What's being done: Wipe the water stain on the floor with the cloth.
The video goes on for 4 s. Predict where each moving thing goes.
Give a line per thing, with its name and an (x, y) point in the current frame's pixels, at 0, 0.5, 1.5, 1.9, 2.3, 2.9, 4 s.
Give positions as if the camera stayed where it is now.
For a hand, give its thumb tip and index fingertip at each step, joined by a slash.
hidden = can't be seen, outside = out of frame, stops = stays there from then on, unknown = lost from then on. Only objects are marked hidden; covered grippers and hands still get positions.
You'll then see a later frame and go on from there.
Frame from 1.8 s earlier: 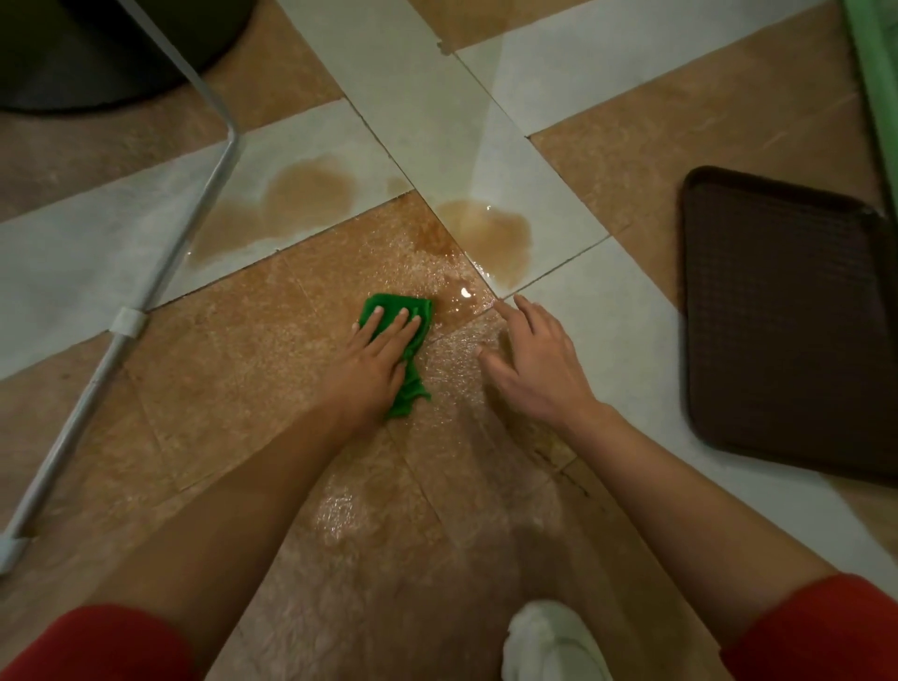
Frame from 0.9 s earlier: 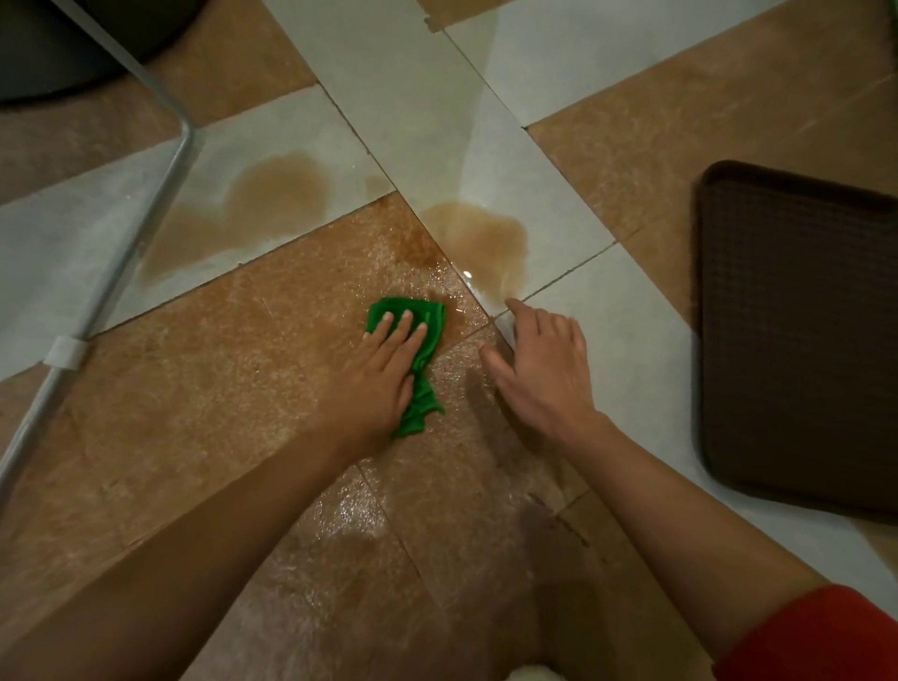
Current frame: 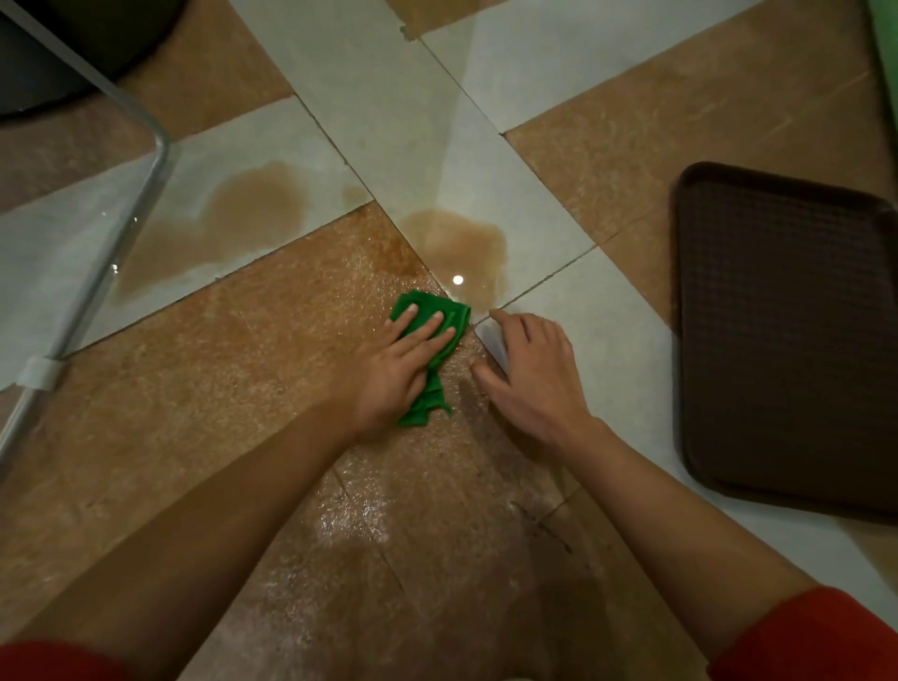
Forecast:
green cloth: (425, 355) (419, 342) (449, 360) (470, 350) (492, 375) (515, 400) (390, 383)
left hand: (430, 363)/(446, 324) (426, 351)/(443, 308) (465, 374)/(480, 325) (486, 362)/(501, 311) (500, 388)/(521, 342) (527, 423)/(551, 373) (399, 404)/(415, 361)
right hand: (472, 354)/(492, 304) (488, 349)/(515, 302) (494, 349)/(517, 309) (523, 344)/(546, 297) (536, 367)/(555, 317) (535, 393)/(549, 343) (451, 375)/(463, 326)

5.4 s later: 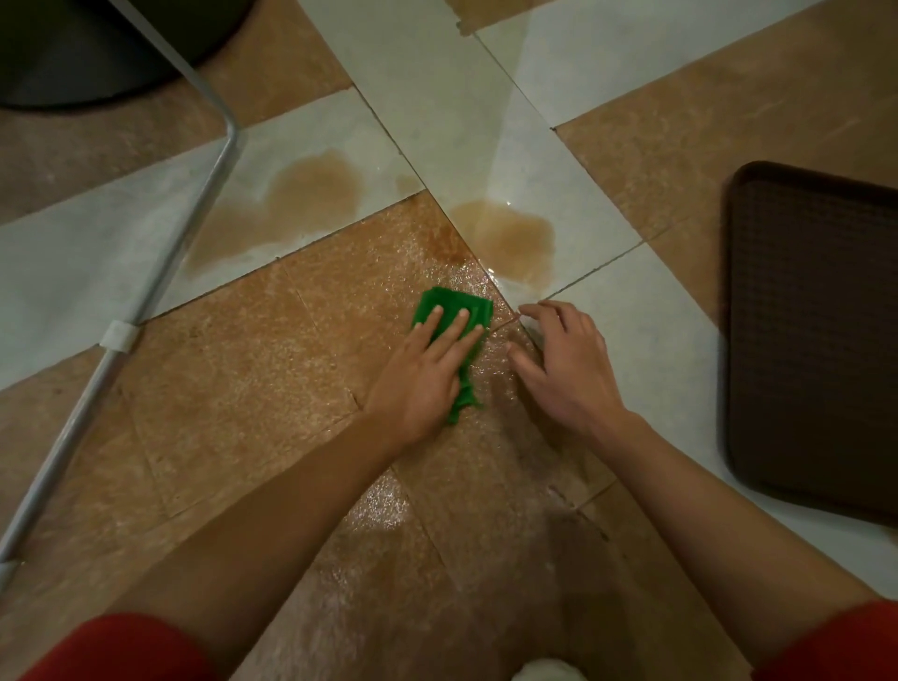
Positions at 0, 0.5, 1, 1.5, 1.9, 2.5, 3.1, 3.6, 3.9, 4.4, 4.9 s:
green cloth: (450, 351) (473, 362) (533, 391) (547, 375) (526, 383) (541, 320) (558, 317) (567, 282) (566, 262) (551, 253) (549, 258)
left hand: (460, 366)/(475, 317) (479, 380)/(498, 336) (540, 416)/(566, 373) (557, 397)/(561, 358) (489, 369)/(485, 330) (471, 323)/(476, 261) (494, 283)/(500, 251) (483, 277)/(486, 247) (485, 263)/(489, 232) (463, 259)/(467, 226) (464, 256)/(467, 225)
right hand: (510, 340)/(522, 303) (534, 339)/(546, 312) (580, 334)/(587, 311) (573, 333)/(576, 309) (514, 358)/(540, 316) (510, 328)/(532, 260) (541, 327)/(552, 268) (551, 290)/(562, 235) (549, 268)/(565, 218) (552, 272)/(535, 208) (544, 271)/(532, 214)

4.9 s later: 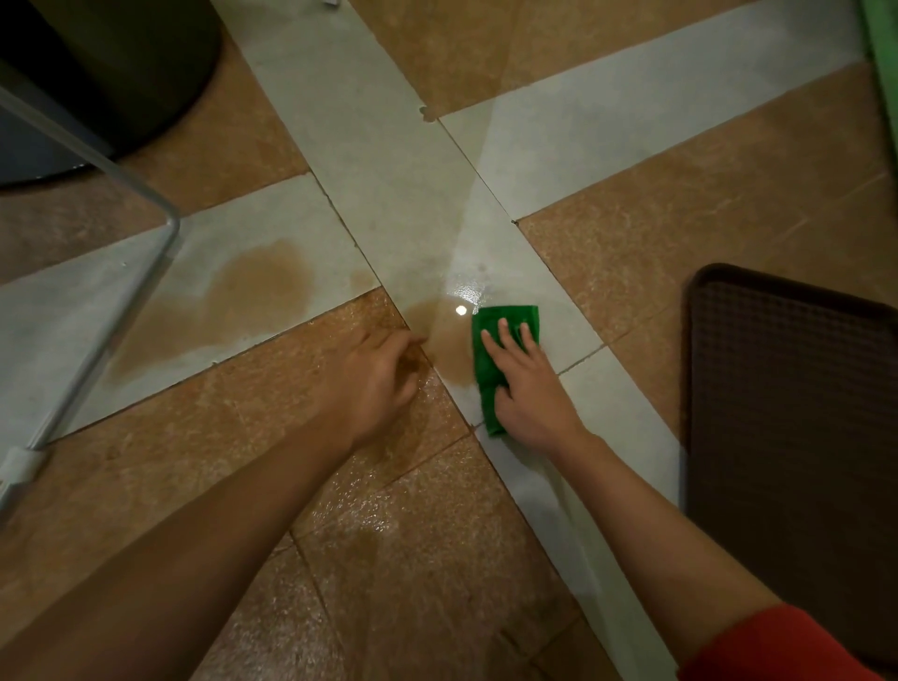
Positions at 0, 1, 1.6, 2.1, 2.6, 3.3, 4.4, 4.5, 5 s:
green cloth: (507, 366) (501, 360) (515, 335) (496, 329) (495, 310) (483, 331) (458, 336) (446, 354) (404, 360)
left hand: (416, 370)/(420, 334) (417, 371)/(422, 335) (384, 373)/(374, 325) (388, 381)/(378, 321) (404, 352)/(394, 303) (418, 339)/(402, 296) (406, 352)/(396, 300) (398, 352)/(386, 301) (365, 353)/(350, 300)
right hand: (501, 380)/(490, 319) (491, 359)/(485, 313) (505, 332)/(508, 289) (486, 332)/(484, 283) (487, 316)/(482, 258) (488, 340)/(463, 288) (436, 334)/(439, 289) (430, 356)/(424, 309) (396, 364)/(377, 317)

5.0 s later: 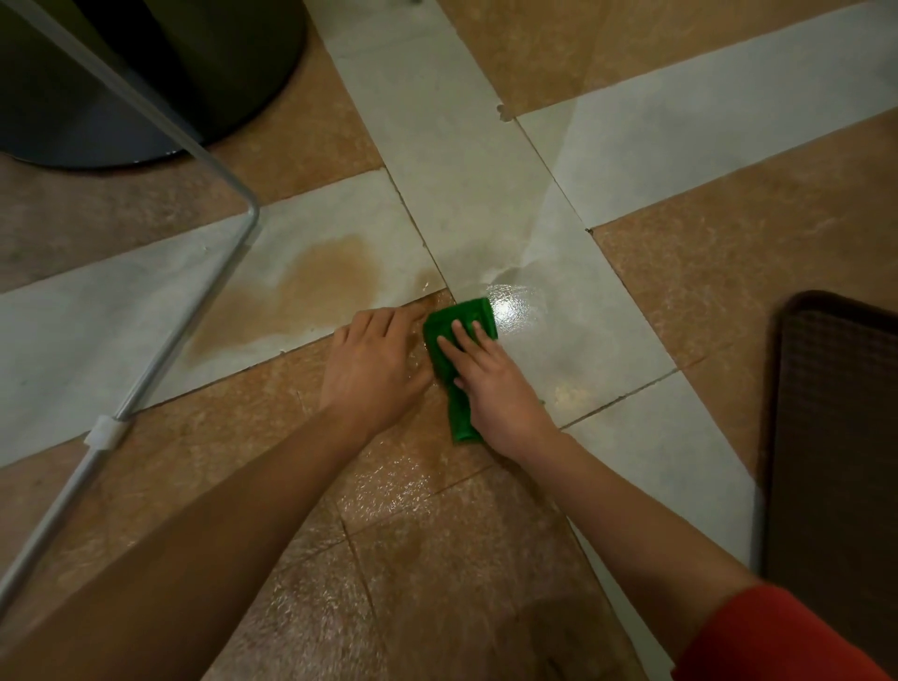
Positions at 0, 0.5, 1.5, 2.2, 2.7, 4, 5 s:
green cloth: (466, 366) (446, 366) (418, 371) (427, 363) (454, 398) (509, 337) (474, 359)
left hand: (429, 357)/(419, 301) (404, 367)/(395, 312) (377, 379)/(369, 327) (379, 381)/(372, 325) (428, 367)/(420, 315) (468, 331)/(462, 281) (441, 336)/(429, 286)
right hand: (457, 369)/(443, 320) (448, 379)/(425, 334) (417, 385)/(392, 347) (413, 369)/(403, 319) (443, 415)/(424, 360) (522, 356)/(495, 294) (476, 380)/(454, 316)

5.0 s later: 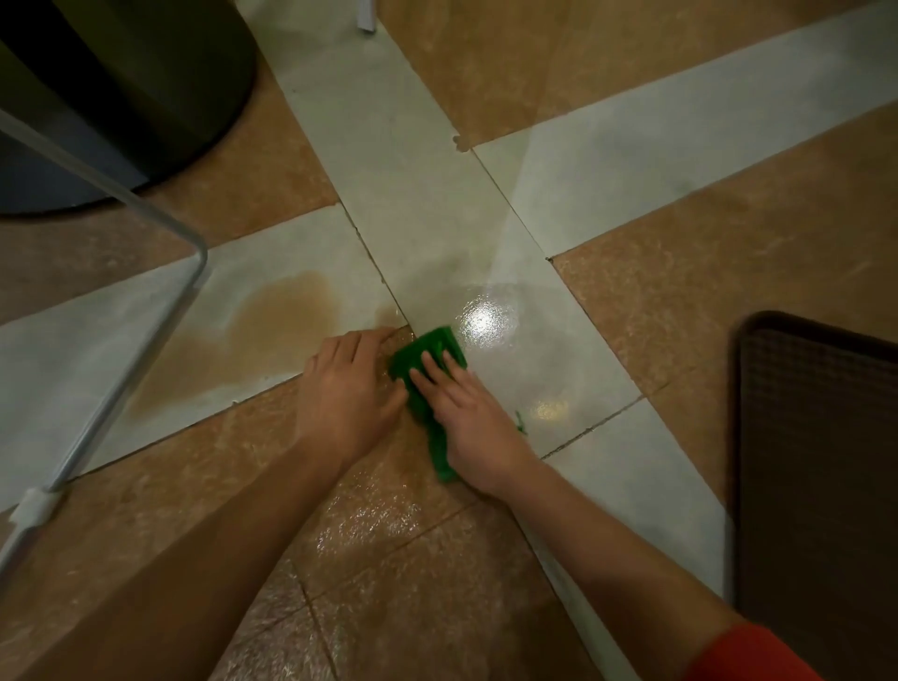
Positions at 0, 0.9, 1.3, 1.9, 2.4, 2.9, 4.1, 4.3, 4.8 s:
green cloth: (438, 399) (543, 349) (580, 343) (515, 315) (469, 318) (436, 319) (389, 412) (407, 388) (384, 405)
left hand: (401, 378)/(387, 327) (454, 390)/(444, 345) (445, 389)/(437, 342) (382, 395)/(380, 341) (380, 395)/(372, 338) (353, 405)/(347, 348) (348, 421)/(337, 357) (347, 424)/(333, 355) (347, 437)/(334, 373)
right hand: (442, 420)/(415, 356) (535, 356)/(537, 300) (568, 340)/(580, 299) (506, 316)/(506, 267) (461, 323)/(458, 269) (428, 334)/(419, 270) (385, 427)/(371, 370) (393, 405)/(393, 335) (374, 423)/(359, 358)

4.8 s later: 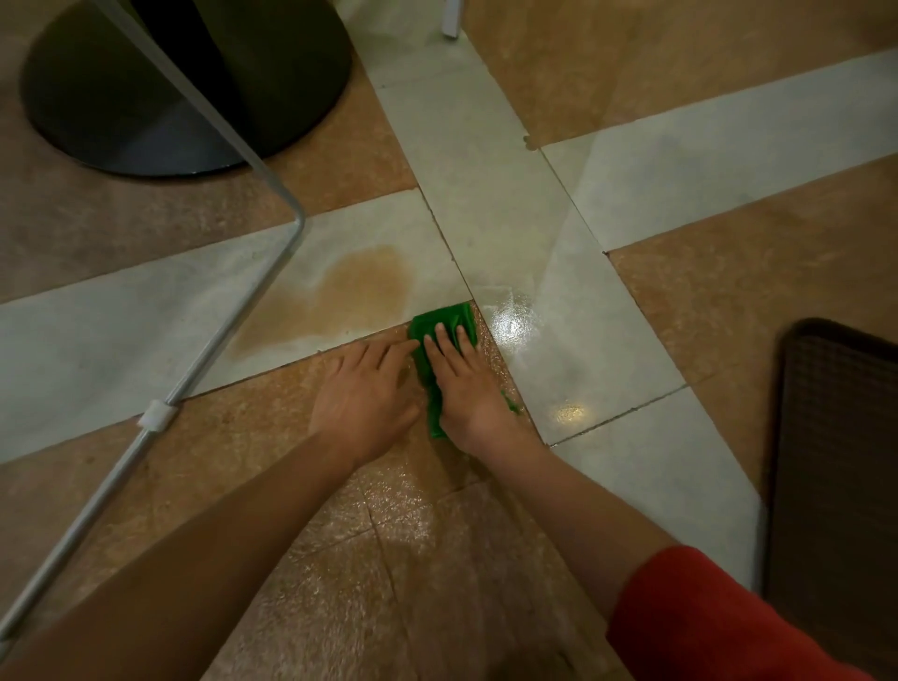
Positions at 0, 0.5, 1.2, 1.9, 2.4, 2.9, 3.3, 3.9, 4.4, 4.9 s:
green cloth: (448, 368) (451, 378) (412, 409) (370, 383) (323, 381) (329, 410) (328, 408) (305, 403) (289, 345) (290, 335)
left hand: (421, 386)/(413, 330) (407, 394)/(404, 331) (378, 410)/(370, 349) (306, 437)/(297, 372) (301, 442)/(286, 373) (328, 417)/(311, 356) (327, 410)/(296, 360) (309, 392)/(267, 358) (288, 338)/(261, 308) (286, 333)/(259, 307)
right hand: (437, 383)/(430, 323) (440, 394)/(435, 333) (419, 429)/(388, 371) (368, 406)/(342, 343) (325, 410)/(285, 352) (360, 399)/(342, 346) (383, 358)/(366, 305) (360, 358)/(352, 307) (339, 330)/(338, 287) (361, 312)/(364, 270)

